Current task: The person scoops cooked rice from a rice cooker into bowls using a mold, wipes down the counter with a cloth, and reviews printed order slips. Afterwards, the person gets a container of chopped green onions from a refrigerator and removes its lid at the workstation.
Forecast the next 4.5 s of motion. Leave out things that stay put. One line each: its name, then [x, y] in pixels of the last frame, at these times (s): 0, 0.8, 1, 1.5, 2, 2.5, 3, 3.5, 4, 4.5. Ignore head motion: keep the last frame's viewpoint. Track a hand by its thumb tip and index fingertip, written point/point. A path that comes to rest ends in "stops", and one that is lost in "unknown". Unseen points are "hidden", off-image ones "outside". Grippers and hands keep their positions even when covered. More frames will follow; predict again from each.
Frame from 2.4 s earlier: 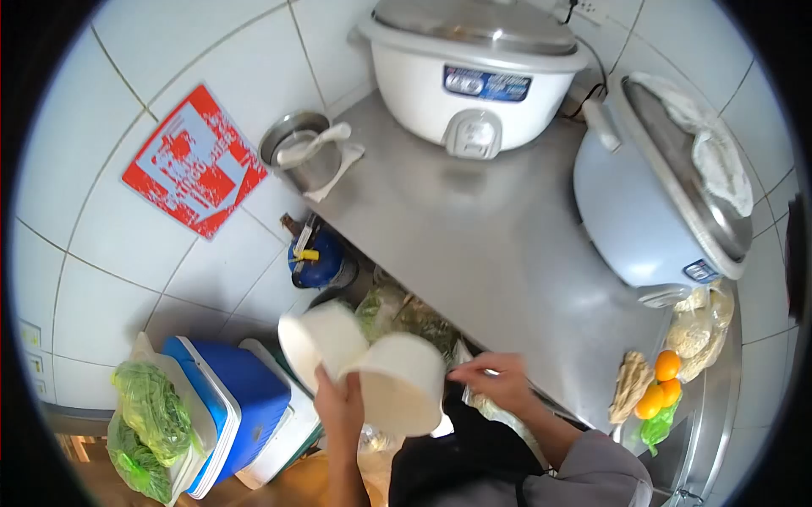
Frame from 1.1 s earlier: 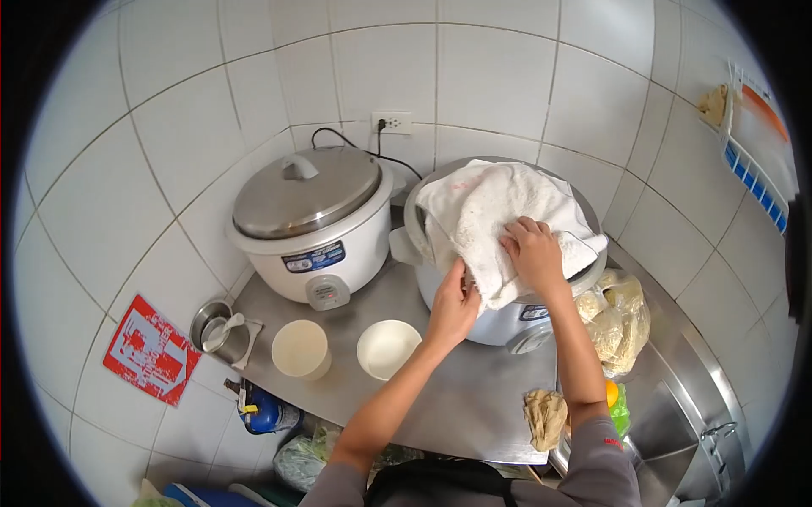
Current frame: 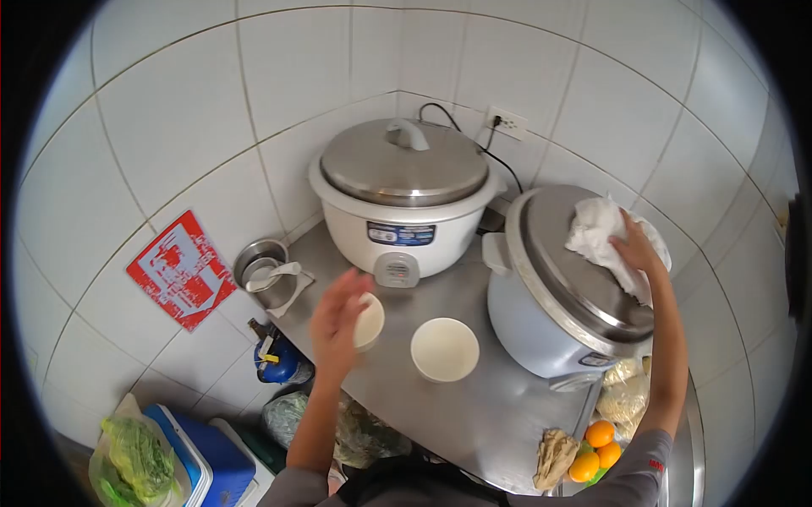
white towel: [609, 241] [427, 117] [421, 115] [441, 121] [425, 116] stops
steel rice cooker lid: [586, 262] [418, 155] [416, 151] [385, 141] [405, 144] stops
white plastic rice paddle: [273, 276] [273, 276] [273, 276] [273, 276] [270, 276] [250, 280] [250, 280] [261, 277] [260, 250] [253, 252]
left hand: [356, 299]/[351, 272] [255, 429]/[253, 420] [251, 440]/[248, 432] [233, 347]/[232, 337] [243, 353]/[243, 343] [215, 378]/[207, 365] [221, 416]/[208, 411] [200, 336]/[198, 327] [261, 255]/[262, 254] [253, 262]/[251, 251]
right hand: [614, 238]/[619, 209] [419, 114]/[414, 98] [413, 112]/[406, 96] [337, 103]/[332, 93] [275, 272]/[280, 273] [246, 299]/[247, 295] [243, 368]/[218, 384] [240, 282]/[244, 277] [266, 241]/[270, 239] [261, 246]/[264, 247]

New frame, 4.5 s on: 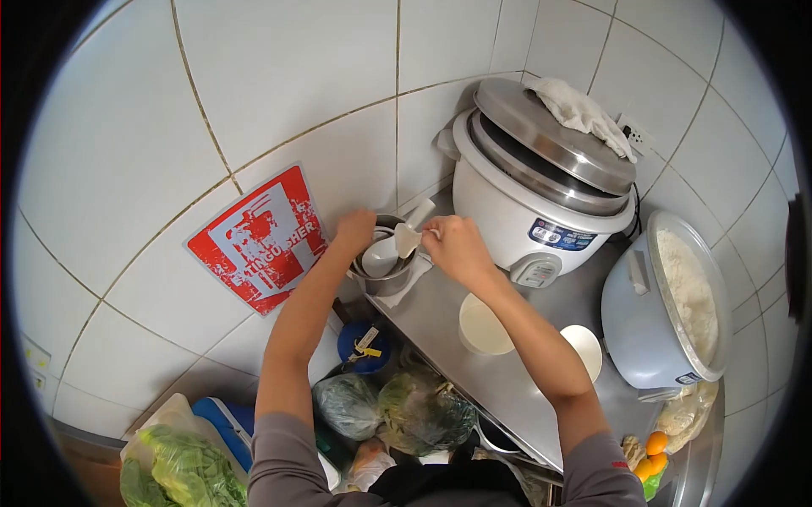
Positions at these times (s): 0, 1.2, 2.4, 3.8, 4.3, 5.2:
white plastic rice paddle: [410, 238] [425, 234] [712, 253] [694, 250] [715, 282] [718, 301]
round metal rice mold: hidden [357, 225] [379, 264] [302, 313] [319, 321] [338, 315]
left hand: [367, 240]/[365, 226] [348, 248]/[349, 225] [357, 270]/[366, 249] [294, 335]/[284, 317] [308, 345]/[301, 326] [329, 331]/[319, 317]
right hand: [430, 234]/[428, 234] [448, 253]/[445, 240] [725, 256]/[723, 255] [701, 256]/[704, 253] [724, 283]/[725, 284] [728, 303]/[729, 304]

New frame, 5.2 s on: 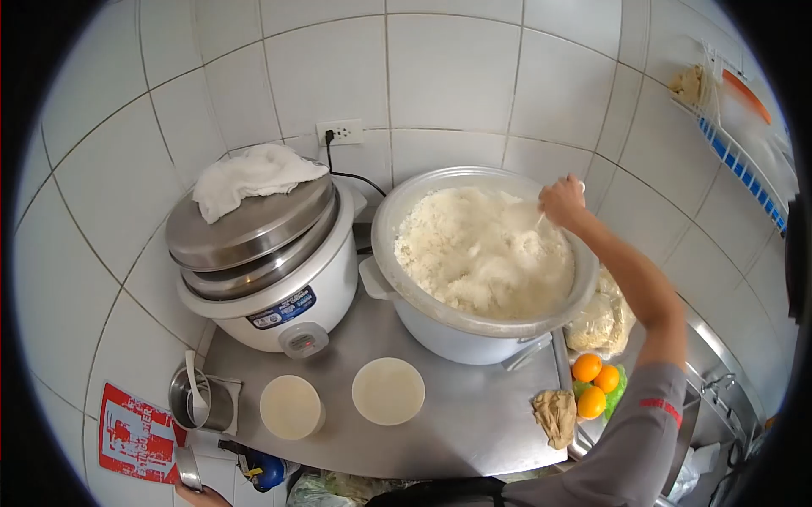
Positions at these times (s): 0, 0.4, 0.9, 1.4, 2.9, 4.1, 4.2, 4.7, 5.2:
white plastic rice paddle: [533, 212] [522, 201] [504, 246] [525, 261] [470, 256] [564, 234] [565, 242] [529, 221] [507, 260]
round metal rice mold: [188, 468] [187, 477] [205, 490] outside [451, 223] [466, 224] [463, 224] [445, 215] [442, 224]
left hand: [189, 482]/[176, 476] [189, 495]/[173, 484] [204, 506]/[189, 498] outside [447, 223]/[435, 211] [462, 228]/[436, 207] [459, 228]/[434, 206] [439, 221]/[421, 198] [437, 232]/[419, 204]
right hand: [544, 207]/[547, 204] [535, 199]/[535, 199] [541, 245]/[534, 247] [548, 251]/[548, 254] [501, 261]/[500, 260] [586, 230]/[585, 231] [591, 238]/[589, 239] [555, 215]/[555, 215] [524, 257]/[519, 259]

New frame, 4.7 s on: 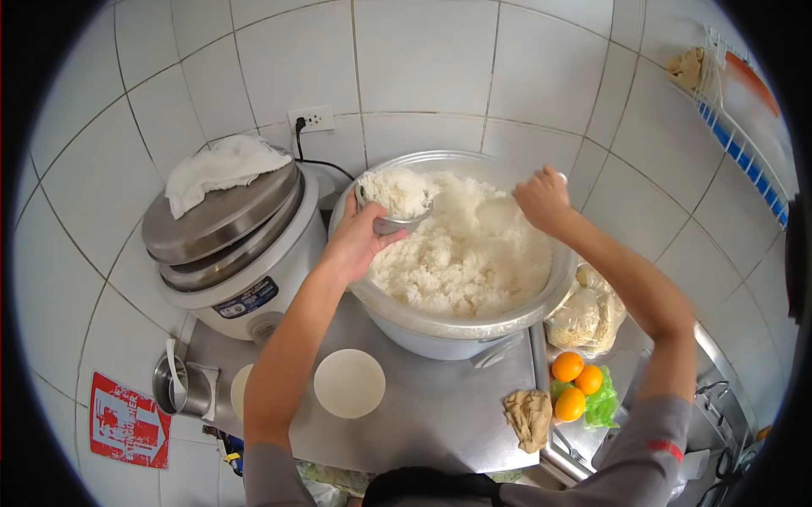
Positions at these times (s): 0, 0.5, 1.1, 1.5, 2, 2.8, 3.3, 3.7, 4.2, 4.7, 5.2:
white plastic rice paddle: [505, 209] [481, 249] [463, 216] [445, 204] [459, 169] [516, 262] stops
round metal rice mold: [395, 204] [389, 214] [372, 226] [430, 220] [449, 203] [428, 209] [454, 220] [447, 217] stops
left hand: [384, 211]/[371, 186] [380, 223]/[368, 193] [361, 234]/[347, 205] [428, 219]/[418, 209] [407, 197]/[422, 202] [380, 192]/[393, 195] [417, 199]/[431, 205] [410, 198]/[427, 202] [411, 196]/[426, 199] [404, 204]/[419, 208] [407, 204]/[421, 208]
right hand: [528, 203]/[528, 203] [493, 248]/[489, 250] [488, 214]/[487, 218] [481, 232]/[473, 204] [491, 211]/[482, 193] [648, 331]/[644, 303] [658, 412]/[649, 408] [645, 421]/[649, 417] [623, 422]/[628, 404] [535, 420]/[543, 420] [622, 424]/[574, 421]

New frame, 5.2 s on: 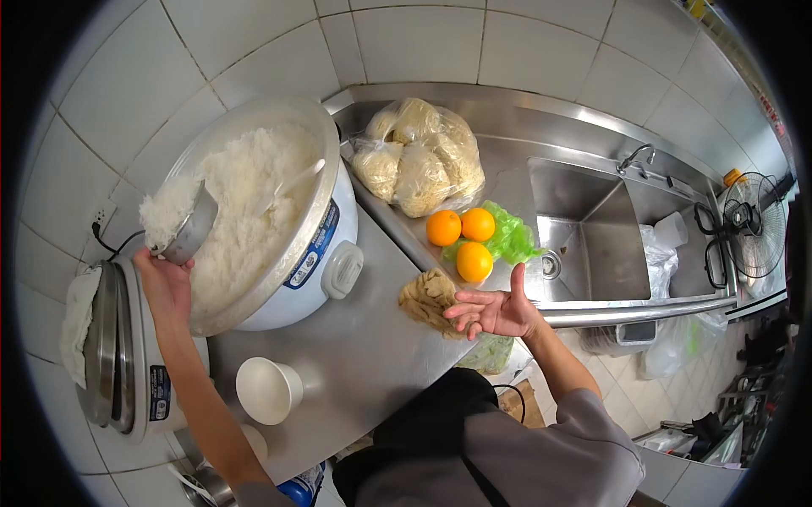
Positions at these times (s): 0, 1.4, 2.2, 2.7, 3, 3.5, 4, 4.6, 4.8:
white plastic rice paddle: [294, 184] [216, 155] [199, 202] [197, 160] [191, 187] [170, 175] [185, 186] [175, 209] [168, 243]
round metal rice mold: [183, 223] [192, 218] [179, 224] [168, 222] [173, 223] [168, 218] [159, 224] [172, 242] [155, 252]
left hand: [144, 244]/[158, 233] [154, 237]/[173, 219] [147, 233]/[169, 200] [135, 242]/[154, 200] [138, 239]/[159, 200] [132, 232]/[156, 199] [127, 257]/[132, 217] [140, 252]/[160, 217] [129, 269]/[135, 233]
right hand: [525, 263]/[455, 297] [220, 181]/[217, 184] [218, 211]/[209, 203] [206, 152]/[200, 169] [207, 182]/[202, 181] [187, 163]/[180, 168] [203, 195]/[199, 191] [193, 188]/[186, 191] [187, 242]/[176, 237]

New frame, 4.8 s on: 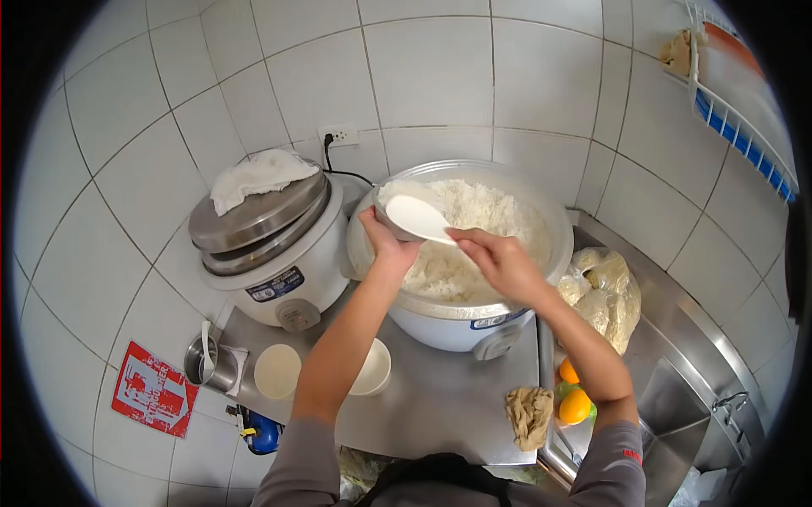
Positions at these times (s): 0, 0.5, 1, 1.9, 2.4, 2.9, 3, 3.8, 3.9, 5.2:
white plastic rice paddle: [421, 221] [414, 212] [385, 227] [390, 297] [374, 327] [324, 353] [323, 354] [303, 275] [281, 295] [466, 258]
round metal rice mold: [403, 215] [398, 221] [309, 303] [342, 345] [359, 353] [288, 399] [289, 402] [312, 389] [306, 372] [327, 265]
flat metal mold disc: hidden hidden hidden hidden [358, 354] [351, 366] [350, 366] [309, 354] [303, 362] [333, 260]
left hand: [373, 204]/[398, 188] [365, 219]/[387, 197] [280, 300]/[310, 280] [350, 351]/[330, 323] [366, 366]/[356, 331] [273, 401]/[270, 385] [275, 404]/[273, 388] [281, 391]/[297, 375] [280, 372]/[299, 354] [308, 271]/[311, 249]
right hand: [465, 244]/[454, 231] [449, 236]/[440, 230] [435, 245]/[422, 240] [419, 327]/[424, 310] [394, 360]/[402, 350] [351, 368]/[354, 358] [350, 371]/[353, 358] [321, 340]/[325, 321] [312, 340]/[318, 319] [483, 261]/[484, 261]

